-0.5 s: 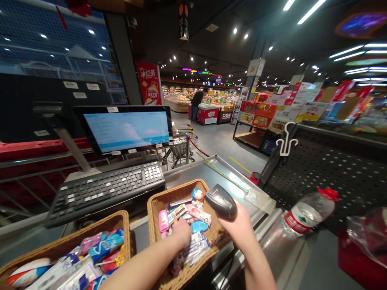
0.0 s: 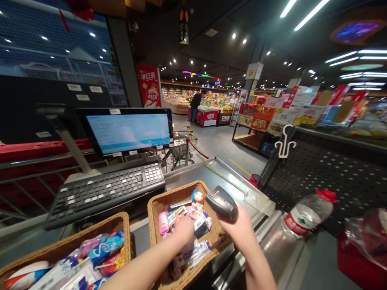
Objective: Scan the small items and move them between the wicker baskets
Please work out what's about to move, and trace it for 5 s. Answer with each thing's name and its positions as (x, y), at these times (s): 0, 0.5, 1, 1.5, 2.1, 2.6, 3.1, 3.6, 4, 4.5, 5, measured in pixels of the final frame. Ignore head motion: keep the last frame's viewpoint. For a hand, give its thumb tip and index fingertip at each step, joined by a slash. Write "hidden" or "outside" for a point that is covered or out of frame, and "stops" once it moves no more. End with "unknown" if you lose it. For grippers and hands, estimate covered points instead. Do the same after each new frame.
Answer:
black handheld barcode scanner: (222, 203) (211, 205) (201, 212) (195, 213) (193, 212) (177, 216) (140, 235) (120, 252) (105, 266) (101, 273) (190, 231)
white and blue candy stick pack: (199, 224) (171, 208) (169, 218) (169, 219) (172, 218) (150, 207) (115, 200) (101, 209) (88, 243) (73, 282) (62, 289)
left hand: (193, 231)/(195, 223) (157, 215)/(161, 215) (157, 230)/(161, 220) (153, 235)/(159, 227) (160, 235)/(157, 235) (135, 220)/(132, 221) (84, 221)/(81, 221) (60, 235)/(56, 239) (45, 273)/(42, 275) outside (136, 263)/(140, 250)
right hand: (221, 216)/(218, 205) (208, 218)/(207, 208) (200, 225)/(198, 213) (193, 227)/(191, 215) (191, 227)/(192, 212) (179, 232)/(175, 223) (146, 252)/(137, 236) (130, 272)/(116, 254) (109, 289)/(101, 273) outside/(97, 282) (184, 251)/(188, 240)

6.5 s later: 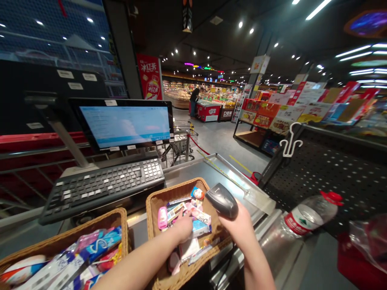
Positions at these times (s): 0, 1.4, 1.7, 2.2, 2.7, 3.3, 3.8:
black handheld barcode scanner: (223, 201) (171, 212) (155, 225) (130, 243) (112, 257) (86, 277) (97, 272)
white and blue candy stick pack: (192, 230) (134, 192) (117, 198) (91, 211) (66, 244) outside outside
left hand: (191, 233)/(197, 229) (107, 201)/(108, 209) (81, 212)/(83, 221) (42, 234)/(46, 244) (4, 277)/(9, 288) outside outside
right hand: (221, 212)/(219, 204) (174, 228)/(169, 210) (160, 242)/(153, 232) (135, 262)/(127, 245) (116, 280)/(109, 261) outside/(85, 281) outside/(94, 278)

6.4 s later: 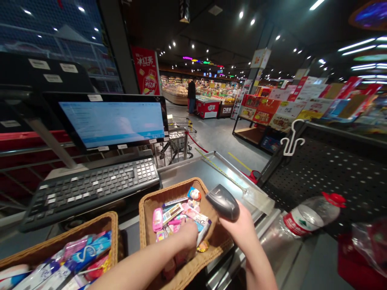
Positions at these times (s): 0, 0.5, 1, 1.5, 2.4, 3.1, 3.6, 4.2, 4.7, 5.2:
black handheld barcode scanner: (223, 202) (224, 204) (225, 204) (225, 204) (180, 213) (106, 260) (78, 283) outside outside (181, 234)
white and blue candy stick pack: hidden (193, 219) (196, 228) (197, 215) (141, 188) (80, 208) (61, 225) outside outside outside
right hand: (221, 213)/(218, 205) (223, 215)/(218, 206) (223, 215)/(220, 207) (223, 216)/(220, 206) (180, 228)/(176, 214) (112, 284)/(98, 260) outside/(75, 277) outside outside (172, 254)/(179, 239)

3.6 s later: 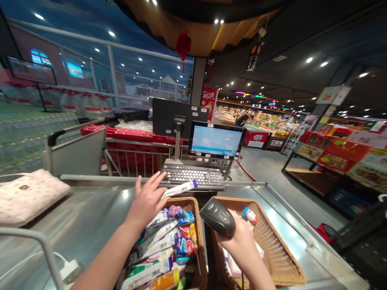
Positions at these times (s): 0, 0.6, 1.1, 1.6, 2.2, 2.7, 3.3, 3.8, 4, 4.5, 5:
black handheld barcode scanner: (218, 217) (204, 220) (208, 221) (272, 225) (291, 224) (296, 221) (293, 220) (284, 218) (280, 218) (274, 218) (261, 216)
white and blue candy stick pack: (180, 189) (149, 222) (142, 223) stops
slim brown snack stick: hidden hidden hidden hidden (255, 209) (258, 210) (257, 205) (241, 205) (240, 209) (238, 211) (234, 195)
left hand: (167, 196)/(167, 194) (140, 243)/(140, 241) (146, 264)/(150, 250) (203, 232)/(205, 224) (228, 236)/(235, 235) (239, 234)/(241, 240) (228, 207)/(229, 205) (217, 203)/(214, 204) (213, 211)/(217, 211) (208, 212)/(212, 215) (201, 204)/(205, 208)
right hand: (223, 231)/(215, 214) (208, 234)/(203, 222) (212, 234)/(207, 223) (268, 233)/(267, 229) (290, 233)/(285, 226) (295, 230)/(290, 222) (292, 229)/(288, 225) (282, 225)/(277, 220) (279, 226)/(275, 223) (273, 228)/(269, 221) (264, 228)/(258, 222)

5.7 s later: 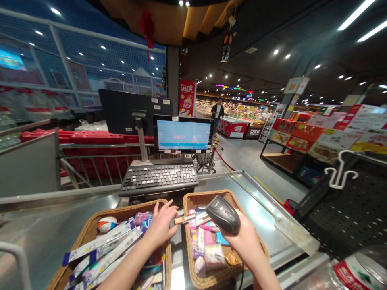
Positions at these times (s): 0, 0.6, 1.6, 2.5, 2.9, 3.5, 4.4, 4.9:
black handheld barcode scanner: (223, 214) (225, 214) (227, 213) (191, 199) (172, 209) (156, 221) (163, 218) (208, 206)
slim brown snack stick: (184, 218) (195, 221) (192, 219) (150, 201) (137, 203) (126, 208) (119, 229) (116, 224)
left hand: (171, 225)/(176, 221) (184, 220)/(193, 219) (181, 224)/(184, 221) (140, 205)/(143, 202) (118, 210)/(123, 206) (102, 217)/(107, 213) (97, 235)/(104, 231) (108, 223)/(114, 214)
right hand: (226, 228)/(221, 220) (226, 224)/(223, 216) (228, 225)/(225, 218) (191, 211)/(190, 208) (172, 221)/(171, 216) (158, 235)/(157, 234) (163, 232)/(162, 229) (206, 218)/(206, 214)

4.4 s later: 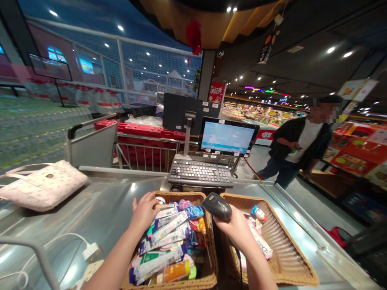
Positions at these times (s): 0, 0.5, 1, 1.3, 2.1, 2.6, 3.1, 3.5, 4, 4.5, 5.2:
black handheld barcode scanner: (217, 206) (257, 206) (314, 220) (320, 224) (315, 216) (314, 218) (313, 220) (309, 215) (275, 205) (243, 207) (237, 204)
pink and yellow snack stick pack: hidden hidden hidden hidden hidden (261, 243) (263, 241) (265, 205) (238, 190) (217, 185) (208, 182)
left hand: (157, 207)/(161, 205) (167, 199)/(169, 194) (230, 208)/(233, 202) (255, 227)/(257, 222) (263, 233)/(259, 233) (252, 232)/(255, 228) (257, 236)/(258, 231) (257, 206)/(254, 200) (230, 192)/(227, 184) (209, 187)/(207, 179) (200, 184)/(199, 177)
right hand: (218, 218)/(217, 215) (256, 216)/(254, 213) (306, 226)/(306, 222) (314, 231)/(312, 227) (313, 223)/(310, 219) (311, 225)/(308, 221) (311, 227)/(308, 224) (304, 223)/(301, 217) (275, 215)/(272, 205) (249, 219)/(242, 202) (239, 218)/(235, 207)

